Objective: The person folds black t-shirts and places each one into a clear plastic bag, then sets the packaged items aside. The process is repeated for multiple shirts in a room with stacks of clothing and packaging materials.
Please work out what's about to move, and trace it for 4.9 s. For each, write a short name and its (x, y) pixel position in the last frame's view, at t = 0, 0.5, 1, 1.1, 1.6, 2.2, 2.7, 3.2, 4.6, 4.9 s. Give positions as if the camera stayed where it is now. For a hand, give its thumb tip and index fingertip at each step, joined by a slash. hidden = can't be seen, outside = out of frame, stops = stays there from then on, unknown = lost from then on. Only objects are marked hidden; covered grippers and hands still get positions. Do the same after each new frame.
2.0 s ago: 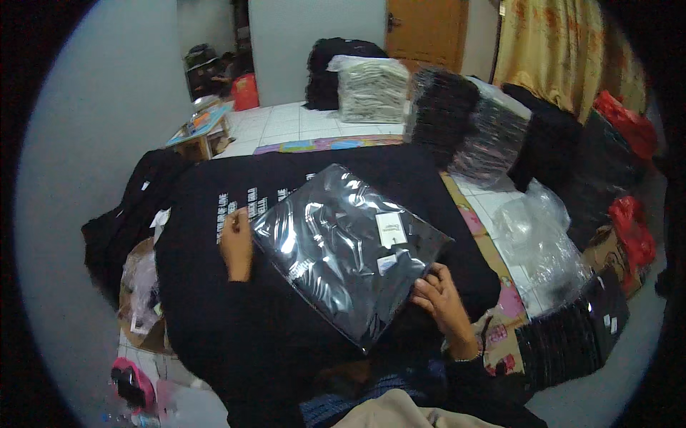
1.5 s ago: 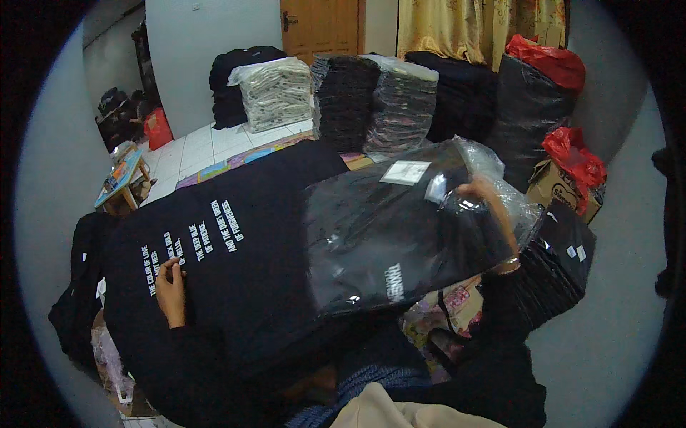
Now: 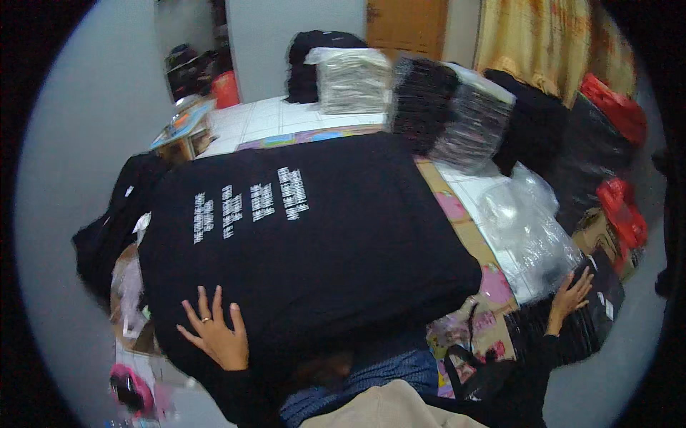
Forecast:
black t-shirt with white lettering: (300, 246) (300, 246) (300, 246) (300, 246) (287, 238) (283, 243) (284, 221) (261, 183) (296, 241) (298, 241)
left hand: (230, 309)/(209, 288) (169, 333)/(161, 335) (162, 322)/(155, 322) (163, 316)/(155, 317) (152, 301)/(143, 295) (184, 369)/(184, 361) (145, 221)/(147, 218) (93, 283)/(83, 253) (169, 333)/(163, 331) (167, 332)/(159, 336)
right hand: (569, 271)/(586, 266) (272, 323)/(261, 288) unknown

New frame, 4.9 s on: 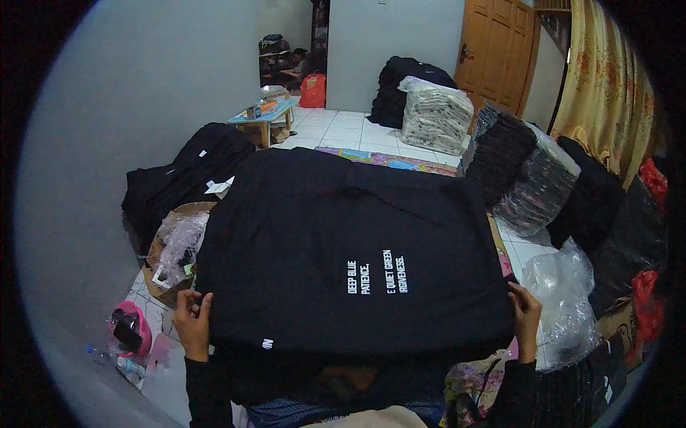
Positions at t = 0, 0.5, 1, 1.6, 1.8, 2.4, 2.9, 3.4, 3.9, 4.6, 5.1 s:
black t-shirt with white lettering: (354, 255) (340, 261) (344, 258) (324, 268) (320, 271) (332, 266) (355, 256) (370, 257) (344, 280) (351, 292) (350, 293)
left hand: (208, 296)/(198, 296) (215, 322)/(207, 330) (208, 325)/(205, 331) (215, 330)/(192, 320) (215, 327)/(189, 317) (206, 327)/(205, 335) (251, 218)/(247, 204) (273, 172)/(259, 160) (209, 203)/(206, 176) (224, 217)/(221, 220) (298, 226)/(283, 198)
right hand: (509, 295)/(509, 283) (433, 269)/(429, 245) (317, 258)/(323, 244) (396, 318)/(387, 287) (475, 291)/(474, 265) (502, 293)/(509, 279) (478, 203)/(470, 181) (478, 197)/(478, 185) (514, 247)/(518, 227) (482, 246)/(488, 242) (469, 126)/(475, 116)

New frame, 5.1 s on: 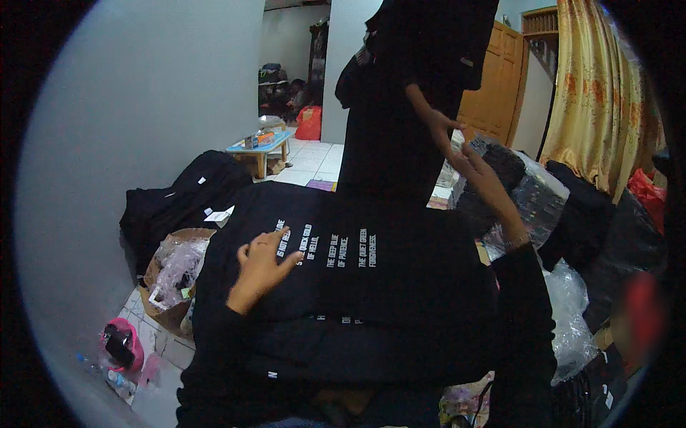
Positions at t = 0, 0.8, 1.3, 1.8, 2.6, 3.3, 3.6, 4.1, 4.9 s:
black t-shirt with white lettering: (348, 316) (348, 316) (348, 316) (359, 321) (354, 316) (346, 323) (318, 328) (263, 322) (272, 289)
left hand: (294, 256)/(280, 230) (302, 266)/(298, 248) (297, 277)/(287, 256) (225, 247)/(212, 246) (222, 247)/(212, 235) (289, 326)/(292, 307) (229, 353)/(232, 341) (206, 366)/(224, 369) (165, 327)/(150, 323)
right hand: (456, 158)/(462, 148) (457, 54)/(459, 49) (386, 266)/(385, 232) (482, 269)/(495, 272) (493, 254)/(485, 262) (490, 284)/(485, 279) (373, 247)/(369, 235) (244, 253)/(245, 236) (315, 257)/(334, 227)

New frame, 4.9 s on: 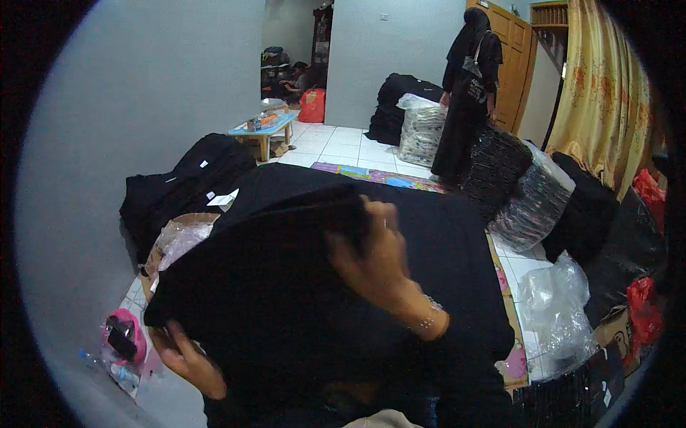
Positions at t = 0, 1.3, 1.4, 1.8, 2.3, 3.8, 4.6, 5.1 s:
black t-shirt with white lettering: (284, 278) (384, 285) (382, 286) (379, 288) (375, 284) (374, 293) (424, 278) (419, 275)
left hand: (169, 320)/(153, 316) (318, 341)/(313, 324) (329, 340)/(318, 317) (361, 325)/(361, 290) (327, 228)/(306, 213) (319, 247)/(304, 230) (435, 264)/(438, 217) (370, 229)/(373, 219)
right hand: (330, 244)/(351, 212) (446, 326)/(454, 331) (441, 322)/(454, 313) (394, 311)/(391, 279) (408, 218)/(423, 210) (419, 230)/(426, 235) (422, 228)/(409, 223) (431, 219)/(415, 228)

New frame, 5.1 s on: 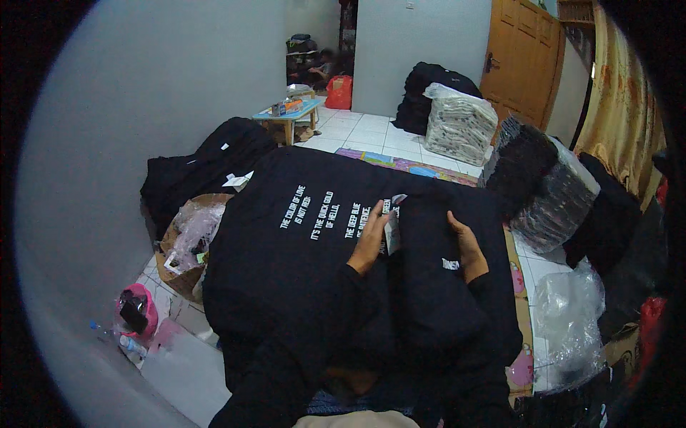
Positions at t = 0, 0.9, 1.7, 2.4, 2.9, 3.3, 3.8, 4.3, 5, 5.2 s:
black t-shirt with white lettering: (431, 267) (425, 275) (411, 278) (476, 258) (488, 264) (483, 261) (482, 256) (478, 252) (440, 257) (423, 271)
clear plastic bag: (184, 369) (184, 369) (182, 370) (192, 369) (190, 368) (230, 251) (338, 219) (382, 208) (367, 205) (362, 204)
left hand: (383, 216)/(388, 207) (407, 261)/(402, 231) (210, 389)/(203, 383) (189, 385)/(179, 377) (179, 377)/(168, 369) (235, 281)/(224, 245) (377, 261)/(377, 248) (398, 246)/(404, 231) (396, 241)/(393, 230) (375, 233)/(367, 227)
right hand: (447, 210)/(431, 219) (429, 220)/(421, 220) (410, 236)/(408, 230) (470, 205)/(456, 201) (479, 212)/(463, 208) (469, 216)/(453, 213) (471, 212)/(454, 209) (468, 214)/(450, 211) (428, 223)/(421, 222) (427, 222)/(433, 220)

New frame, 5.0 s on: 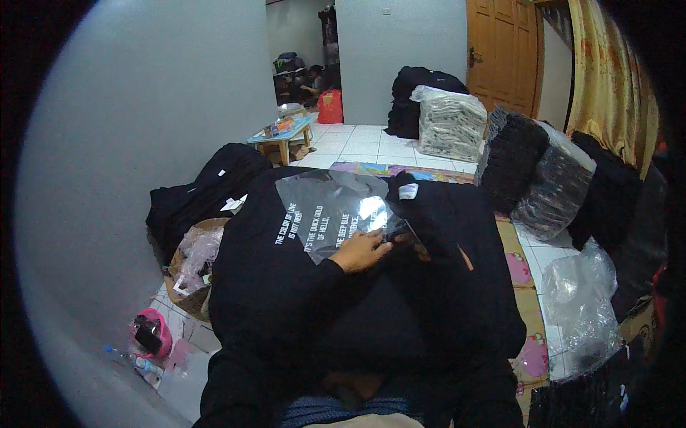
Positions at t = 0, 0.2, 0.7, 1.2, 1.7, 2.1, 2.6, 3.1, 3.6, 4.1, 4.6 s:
black t-shirt with white lettering: (434, 257) (419, 272) (411, 257) (416, 265) (458, 240) (482, 253) (499, 232) (450, 237) (459, 230) (436, 230) (399, 240)
clear plastic bag: (343, 214) (335, 214) (362, 213) (375, 193) (451, 170) (483, 216) (488, 231) (431, 234) (429, 223) (415, 219) (399, 238)
left hand: (385, 246)/(382, 235) (363, 240)/(357, 236) (337, 246)/(350, 215) (387, 245)/(420, 221) (432, 239)/(427, 234) (450, 286)/(469, 277) (433, 363)/(456, 341) (388, 222)/(361, 196) (382, 223)/(361, 198) (371, 210)/(351, 191) (339, 212)/(327, 207)
right hand: (417, 225)/(412, 225) (417, 223)/(425, 221) (400, 229)/(391, 229) (418, 217)/(418, 216) (429, 216)/(424, 218) (454, 226)/(446, 228) (465, 180)/(459, 182) (432, 231)/(438, 213) (455, 211)/(451, 202) (430, 219)/(431, 203) (352, 241)/(343, 222)

